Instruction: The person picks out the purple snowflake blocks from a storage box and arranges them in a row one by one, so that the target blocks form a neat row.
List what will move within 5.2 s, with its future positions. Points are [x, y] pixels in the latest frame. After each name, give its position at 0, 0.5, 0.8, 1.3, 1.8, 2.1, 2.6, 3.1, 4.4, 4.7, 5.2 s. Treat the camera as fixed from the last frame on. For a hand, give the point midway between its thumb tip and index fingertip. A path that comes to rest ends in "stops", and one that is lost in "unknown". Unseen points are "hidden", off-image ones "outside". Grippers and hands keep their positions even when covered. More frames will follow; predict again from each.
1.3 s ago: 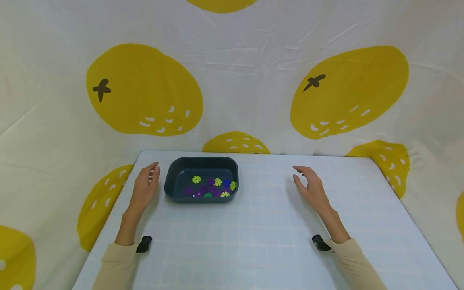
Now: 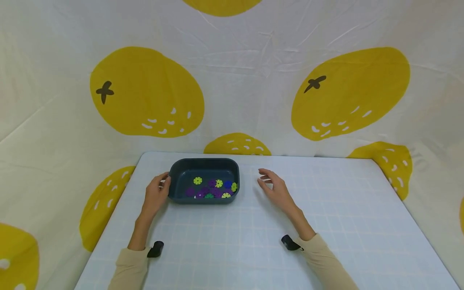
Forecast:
dark storage box: [204, 180] [204, 180] [204, 180] [204, 182] [206, 185] [206, 186] [207, 188] [209, 190] stops
left hand: [166, 176] [167, 176] [168, 177] [168, 178] [170, 181] [170, 183] [171, 185] [172, 187] [175, 179] stops
right hand: [258, 176] [241, 179] [238, 180] [238, 182] [241, 184] [242, 186] [243, 188] [245, 189] [236, 181] [226, 183] [215, 188]

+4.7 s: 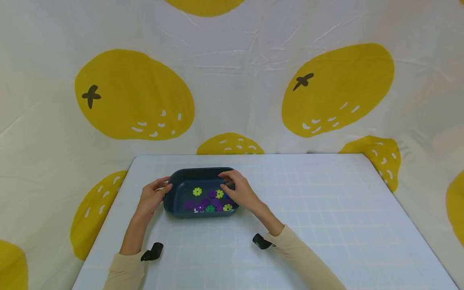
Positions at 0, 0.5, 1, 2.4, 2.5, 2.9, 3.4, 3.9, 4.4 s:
purple snowflake block: [212, 193] [212, 193] [212, 193] [209, 189] [209, 188] [216, 183] [227, 177] [240, 171] [255, 168]
right hand: [219, 183] [208, 189] [208, 195] [206, 194] [206, 193] [212, 188] [224, 180] [238, 172] [254, 168]

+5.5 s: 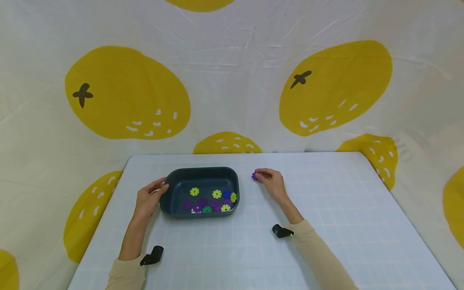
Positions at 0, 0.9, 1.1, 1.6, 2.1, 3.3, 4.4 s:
right hand: [255, 174] [251, 177] [251, 177] [251, 171] [241, 168] [211, 194] [212, 208]

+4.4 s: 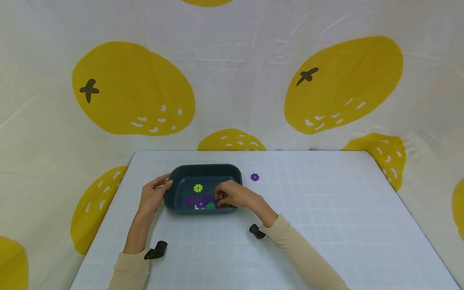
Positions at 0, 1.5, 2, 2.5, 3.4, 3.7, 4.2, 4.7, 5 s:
purple snowflake block: [220, 199] [250, 169] [258, 170] [262, 174] [265, 176] stops
right hand: [215, 205] [249, 170] [257, 170] [261, 174] [265, 175] [265, 175] [267, 173] [263, 171] [257, 168]

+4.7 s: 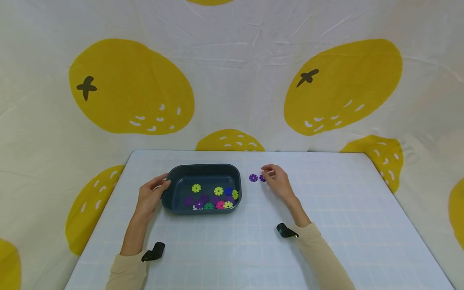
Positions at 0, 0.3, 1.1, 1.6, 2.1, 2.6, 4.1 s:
right hand: [262, 172] [256, 169] [227, 177] [214, 185] [210, 197] [209, 202] [207, 203]

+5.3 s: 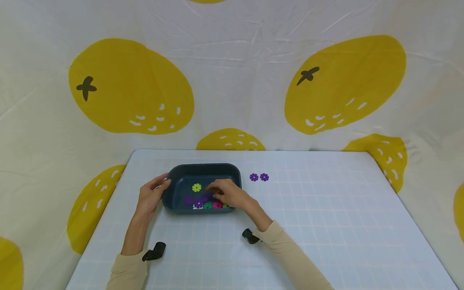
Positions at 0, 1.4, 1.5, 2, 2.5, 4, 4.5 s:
purple snowflake block: [211, 193] [223, 181] [226, 178] [238, 172] [250, 169] [273, 174] [274, 176]
right hand: [208, 195] [222, 183] [223, 182] [236, 174] [250, 169] [274, 172] [276, 174]

